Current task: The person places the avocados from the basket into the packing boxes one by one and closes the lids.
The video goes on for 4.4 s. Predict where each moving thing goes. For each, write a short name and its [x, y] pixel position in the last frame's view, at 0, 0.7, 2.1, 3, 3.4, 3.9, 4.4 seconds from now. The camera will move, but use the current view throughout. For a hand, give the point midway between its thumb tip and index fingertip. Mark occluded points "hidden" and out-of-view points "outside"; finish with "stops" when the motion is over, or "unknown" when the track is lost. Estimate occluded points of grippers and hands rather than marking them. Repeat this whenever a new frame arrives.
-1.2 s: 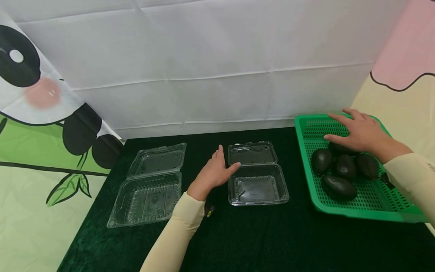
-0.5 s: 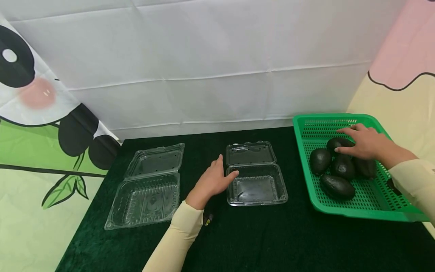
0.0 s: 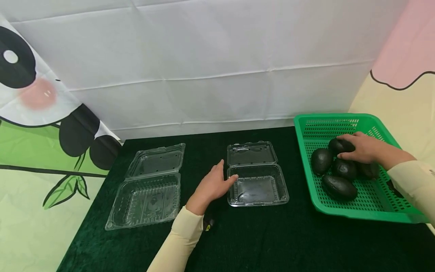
dark green avocado: [341, 147] [341, 145] [344, 144] [342, 134] [330, 134] [316, 135] [302, 136]
right hand: [332, 147] [334, 142] [333, 143] [330, 133] [319, 133] [304, 135] [291, 136]

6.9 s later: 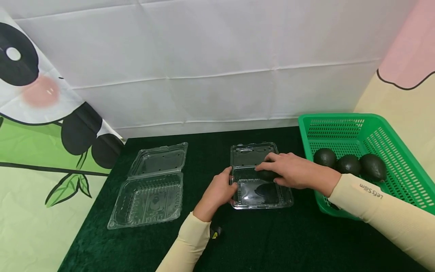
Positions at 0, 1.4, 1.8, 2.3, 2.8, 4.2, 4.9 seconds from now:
dark green avocado: [268, 174] [267, 186] [271, 186] stops
right hand: [258, 175] [259, 182] [263, 179] [275, 162] [286, 153] [309, 153] [307, 162]

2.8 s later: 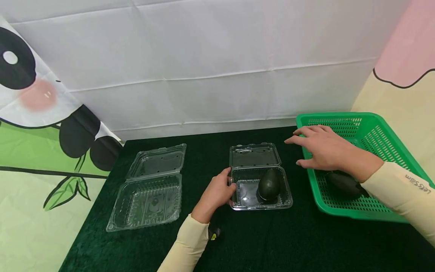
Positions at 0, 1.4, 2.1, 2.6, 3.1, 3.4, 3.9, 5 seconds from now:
dark green avocado: [323, 159] [323, 159] [320, 161] [320, 162] [320, 162] [320, 162] [320, 162] [326, 142]
right hand: [285, 152] [307, 153] [306, 162] [306, 163] [307, 162] [307, 163] [307, 163] [312, 144]

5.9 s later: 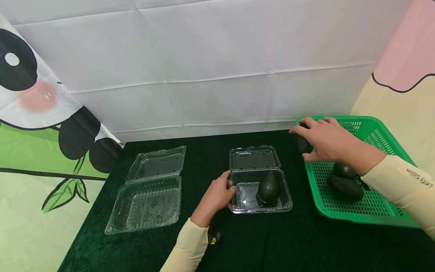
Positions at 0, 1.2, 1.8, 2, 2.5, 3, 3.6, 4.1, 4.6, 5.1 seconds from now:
clear plastic clamshell box: [259, 181] [259, 182] [259, 182] [258, 182] [258, 182] [258, 182] [258, 183] [258, 182] [252, 184] [248, 184]
dark green avocado: [305, 141] [262, 168] [253, 178] [251, 182] [251, 187] [250, 189] [246, 194] [236, 199] stops
left hand: [227, 178] [227, 178] [227, 179] [227, 179] [226, 179] [226, 179] [227, 179] [226, 179] [220, 181] [216, 182]
right hand: [290, 144] [249, 173] [240, 181] [238, 184] [240, 188] [241, 188] [244, 186] [247, 184] [246, 175] [247, 158]

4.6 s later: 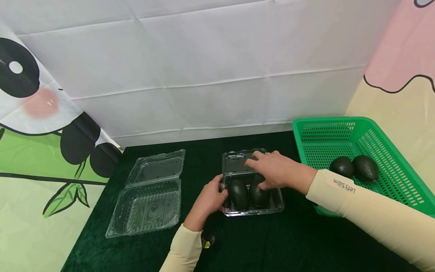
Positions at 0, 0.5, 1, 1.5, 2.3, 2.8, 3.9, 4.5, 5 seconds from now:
clear plastic clamshell box: [251, 184] [247, 185] [244, 186] [244, 186] [244, 186] [244, 186] [242, 182] [242, 181] [242, 185]
left hand: [220, 182] [216, 183] [213, 184] [212, 184] [212, 183] [212, 181] [214, 161] [210, 162] [209, 164]
right hand: [245, 175] [246, 159] [244, 160] [244, 164] [246, 165] [247, 163] [248, 157] unknown

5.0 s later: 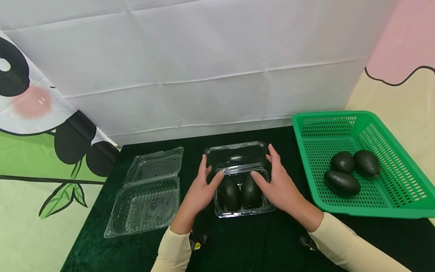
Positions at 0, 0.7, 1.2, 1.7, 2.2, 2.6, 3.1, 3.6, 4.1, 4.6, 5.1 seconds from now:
clear plastic clamshell box: [241, 183] [243, 191] stops
left hand: [207, 162] [208, 176] [208, 183] [211, 192] stops
right hand: [255, 157] [258, 174] [261, 191] [263, 197] [263, 199] [264, 196] [265, 192] stops

